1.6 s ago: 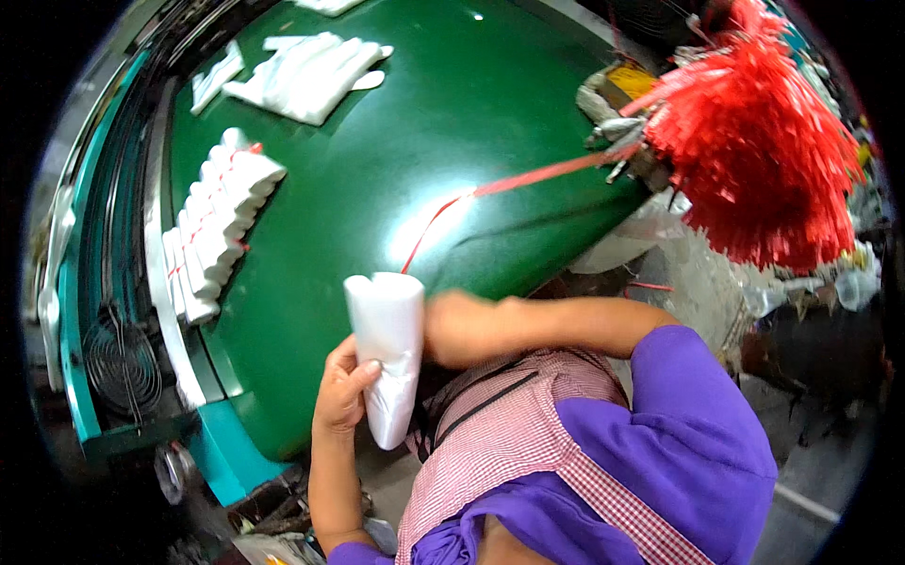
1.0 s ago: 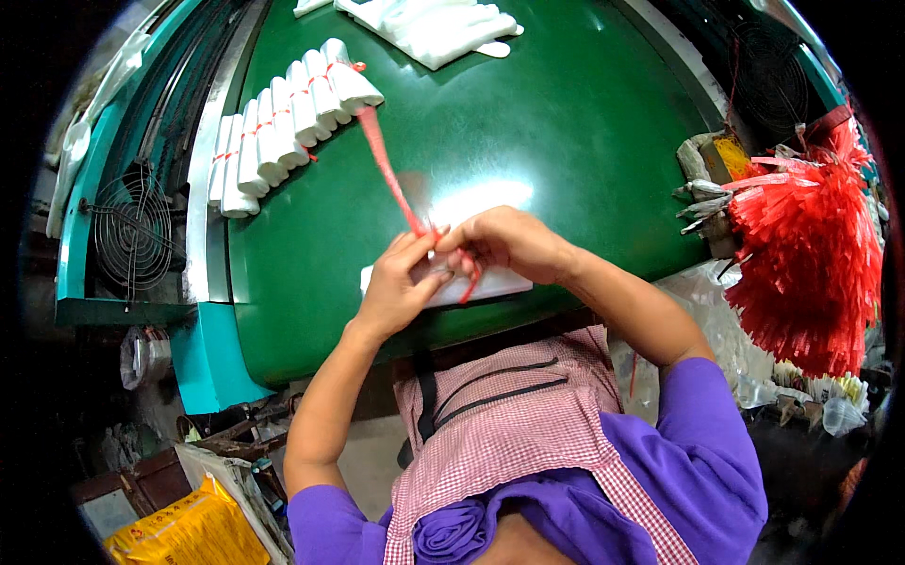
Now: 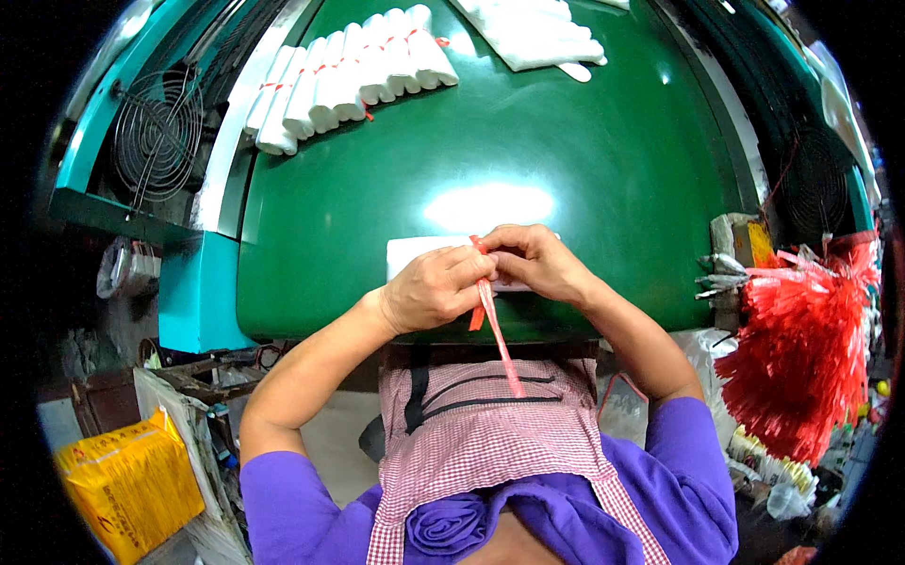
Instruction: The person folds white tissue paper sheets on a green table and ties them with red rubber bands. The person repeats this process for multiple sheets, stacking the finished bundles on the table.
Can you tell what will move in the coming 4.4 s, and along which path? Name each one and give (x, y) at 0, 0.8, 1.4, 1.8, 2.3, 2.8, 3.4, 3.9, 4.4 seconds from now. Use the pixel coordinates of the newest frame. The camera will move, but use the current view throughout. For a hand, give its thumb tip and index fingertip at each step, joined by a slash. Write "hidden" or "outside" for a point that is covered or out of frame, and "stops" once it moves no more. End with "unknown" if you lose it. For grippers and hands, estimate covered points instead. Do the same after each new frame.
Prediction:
folded white plastic bag bundle: (467, 264) (455, 47) stops
red plastic ribbon: (484, 275) (449, 39) stops
white plastic bag stack with handles: (537, 31) (537, 31) (530, 27) (531, 41) (544, 154) (559, 84) (459, 210) (461, 201) (455, 190)
left hand: (480, 286)/(483, 278) (408, 142)/(404, 143) (406, 148)/(404, 149) (410, 149)/(406, 144) (487, 210)/(474, 185) (501, 215)/(491, 191) (387, 319)/(402, 305) (438, 280)/(455, 261) (453, 235)/(449, 216)
right hand: (492, 258)/(477, 254) (462, 53)/(469, 36) (513, 23)/(512, 1) (549, 26)/(558, 28) (530, 246)/(537, 204) (706, 93)/(662, 36) (550, 327)/(529, 301) (471, 276)/(479, 270) (470, 268)/(473, 216)

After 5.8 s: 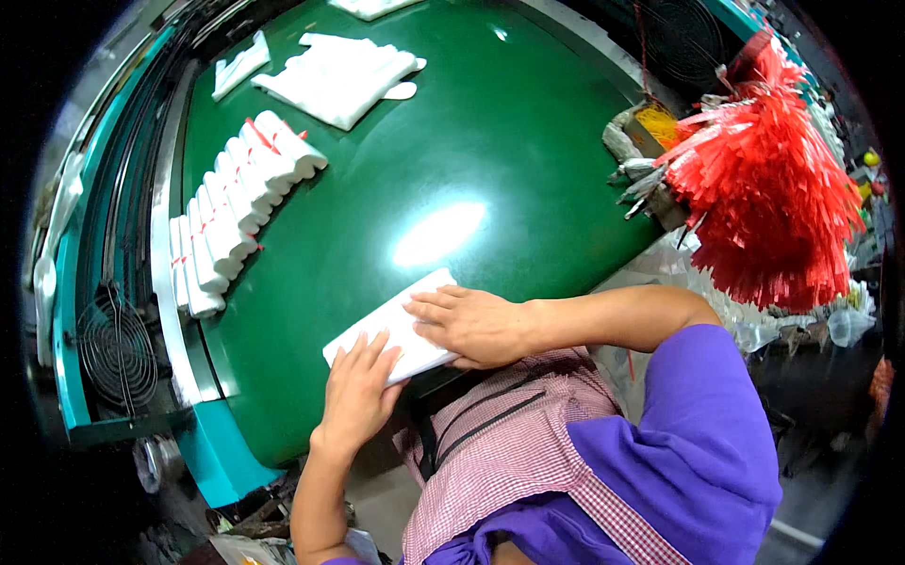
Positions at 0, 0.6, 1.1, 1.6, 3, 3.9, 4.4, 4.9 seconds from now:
white plastic bag stack with handles: (396, 331) (396, 345) (388, 359) (422, 331) (341, 136) (307, 157) (309, 169) (375, 187)
red plastic ribbon: hidden hidden (438, 245) (362, 282) (351, 140) (299, 164) (304, 174) (375, 192)
row of tied white bag bundles: (226, 212) (226, 212) (226, 212) (226, 212) (226, 212) (246, 225) (259, 233) (299, 264)
left hand: (389, 375)/(387, 350) (391, 345)/(380, 328) (376, 364)/(373, 330) (400, 319)/(394, 290) (239, 215)/(220, 207) (241, 214)/(209, 210) (226, 252)/(208, 252) (240, 323)/(219, 302)
right hand: (444, 361)/(420, 321) (611, 177)/(593, 164) (440, 400)/(439, 393) (405, 294)/(392, 310) (358, 149)/(339, 107) (290, 191)/(300, 135) (300, 201)/(299, 144) (374, 218)/(370, 151)

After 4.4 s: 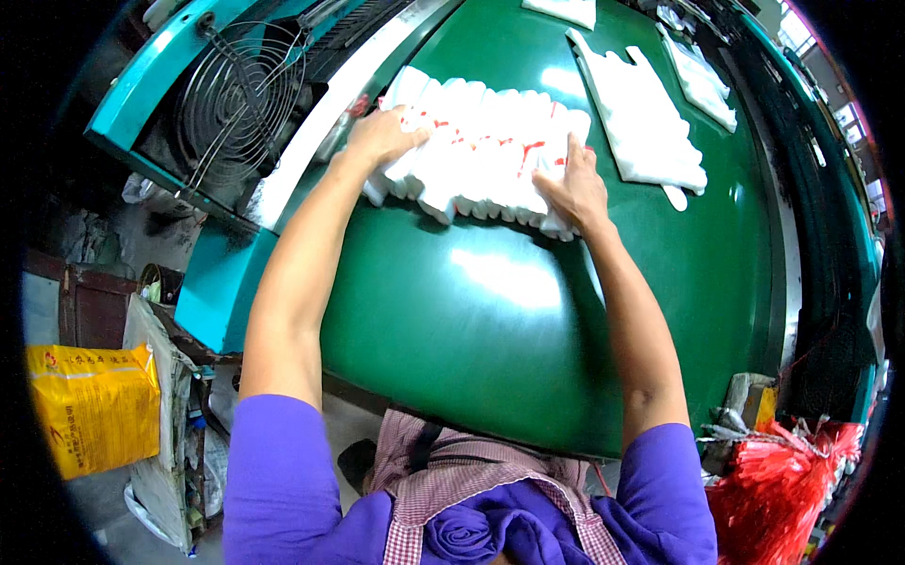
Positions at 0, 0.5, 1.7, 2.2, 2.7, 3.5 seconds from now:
white plastic bag stack with handles: (568, 162) (609, 250) (591, 269) (558, 301) (554, 269) (466, 57)
red plastic ribbon: (560, 161) (606, 253) (579, 289) (548, 314) (548, 290) (472, 90)
row of tied white bag bundles: (474, 153) (491, 223) (487, 254) (477, 282) (472, 275) (337, 165)
left hand: (430, 131)/(407, 109) (378, 200)/(378, 162) (434, 273)/(392, 189) (435, 297)/(399, 219) (436, 296)/(375, 228) (331, 293)/(128, 329)
right hand: (536, 175)/(578, 134) (580, 264)/(627, 216) (549, 295)/(617, 249) (525, 319)/(587, 272) (525, 292)/(580, 239) (450, 149)/(458, 13)

